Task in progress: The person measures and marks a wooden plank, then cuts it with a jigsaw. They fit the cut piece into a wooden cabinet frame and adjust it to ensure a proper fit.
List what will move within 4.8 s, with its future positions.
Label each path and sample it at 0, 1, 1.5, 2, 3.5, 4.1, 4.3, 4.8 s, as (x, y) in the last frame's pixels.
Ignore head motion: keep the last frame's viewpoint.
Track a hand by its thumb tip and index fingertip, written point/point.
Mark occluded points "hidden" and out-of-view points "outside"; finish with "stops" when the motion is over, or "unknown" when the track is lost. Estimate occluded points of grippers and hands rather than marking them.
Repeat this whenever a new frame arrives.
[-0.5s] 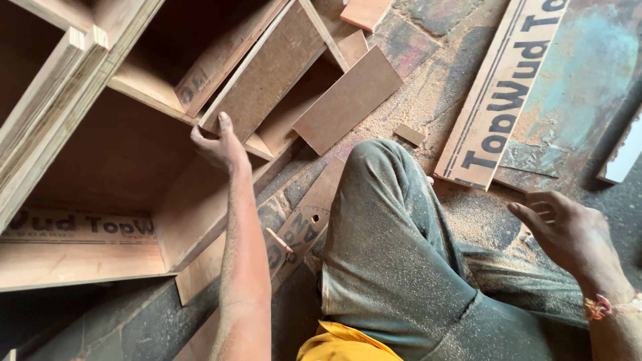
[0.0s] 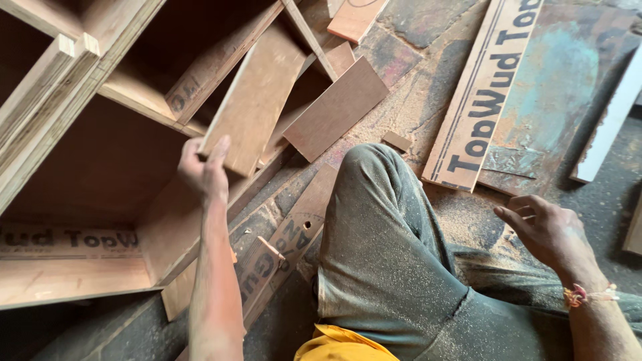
rectangular brown plywood panel: (253, 98) (552, 186) (541, 164) (565, 174) (536, 143) (462, 4) (316, 38) (264, 78)
left hand: (226, 139)/(216, 146) (501, 235)/(495, 224) (325, 169)/(328, 158) (471, 140)/(457, 130) (533, 150)/(542, 117) (397, 30)/outside (280, 51)/(290, 29) (263, 74)/(258, 69)
right hand: (500, 215)/(512, 212) (541, 202)/(535, 195) (533, 215)/(528, 195) (551, 198)/(552, 190) (533, 195)/(567, 156) (541, 187)/(565, 167) (526, 194)/(556, 171) (529, 200)/(553, 176)

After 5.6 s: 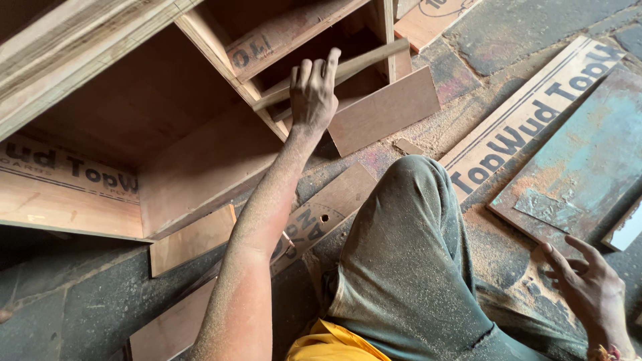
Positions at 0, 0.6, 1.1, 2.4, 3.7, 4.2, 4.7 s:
rectangular brown plywood panel: (331, 75) (323, 61) (323, 64) (317, 59) (321, 56) (319, 57) (319, 64)
left hand: (316, 76)/(330, 53) (324, 54)/(327, 38) (330, 61)/(323, 32) (318, 46)/(317, 22) (316, 96)/(309, 47) (318, 95)/(308, 50) (331, 89)/(321, 48)

